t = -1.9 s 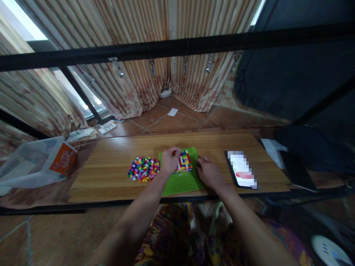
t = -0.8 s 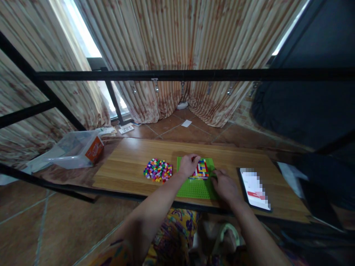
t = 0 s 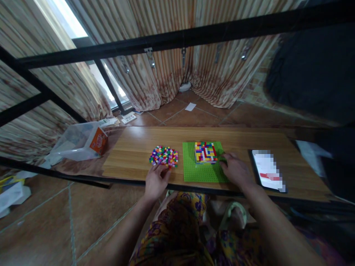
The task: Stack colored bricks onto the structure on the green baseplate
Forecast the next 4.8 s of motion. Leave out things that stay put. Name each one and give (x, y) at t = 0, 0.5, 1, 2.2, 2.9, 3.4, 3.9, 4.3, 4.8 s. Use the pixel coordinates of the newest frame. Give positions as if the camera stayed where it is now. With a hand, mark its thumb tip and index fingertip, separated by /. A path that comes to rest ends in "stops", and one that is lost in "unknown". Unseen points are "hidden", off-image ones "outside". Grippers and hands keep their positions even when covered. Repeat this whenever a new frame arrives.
left hand: (169, 171)/(169, 171) (169, 169)/(171, 169) (170, 163)/(172, 163) (208, 143)/(209, 142) (206, 143)/(208, 143) (206, 145)/(208, 142) (205, 139)/(201, 148) (205, 139)/(203, 148) (174, 159)/(176, 159)

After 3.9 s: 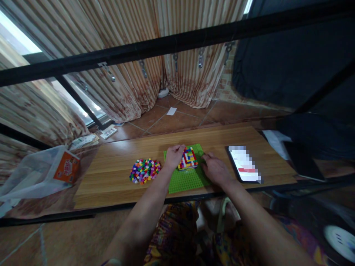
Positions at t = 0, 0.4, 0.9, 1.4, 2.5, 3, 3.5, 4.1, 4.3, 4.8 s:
small dark brick: hidden hidden hidden hidden (177, 160) (185, 158) (192, 148) (188, 147) stops
left hand: (184, 146)/(182, 155) (183, 146)/(183, 155) (154, 173)/(157, 172) (157, 181)/(161, 179) (180, 162)/(179, 161) (186, 161)/(185, 159) (178, 160)/(177, 158) (122, 181)/(122, 179) stops
right hand: (203, 164)/(202, 161) (204, 164)/(203, 161) (203, 164)/(203, 161) (203, 164)/(203, 161) (203, 163)/(200, 160) (187, 161)/(184, 160) (194, 151)/(190, 153) (190, 146)/(187, 149) stops

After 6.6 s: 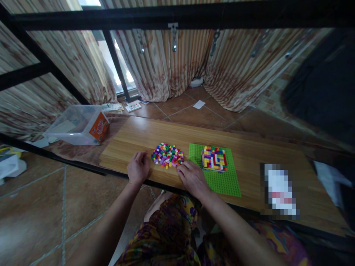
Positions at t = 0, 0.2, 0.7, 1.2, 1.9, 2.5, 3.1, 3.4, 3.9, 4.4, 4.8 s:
right hand: (178, 170)/(178, 173) (178, 170)/(176, 170) (179, 170)/(178, 173) (184, 170)/(180, 172) (223, 149)/(217, 150) (225, 148)/(221, 148) (225, 148)/(220, 149) (224, 148)/(219, 150) (232, 146)/(227, 144) (191, 164)/(184, 163) (184, 164)/(180, 163)

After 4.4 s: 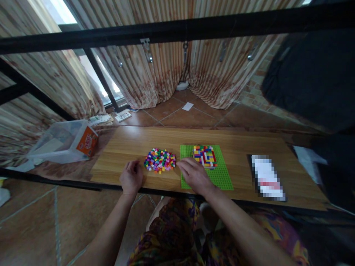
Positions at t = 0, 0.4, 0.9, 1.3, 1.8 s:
small white brick: hidden hidden hidden (197, 150) (214, 146)
right hand: (182, 166)/(176, 166) (176, 167)/(173, 166) (173, 168)/(172, 171) (198, 152)/(194, 153) (217, 145)/(213, 148)

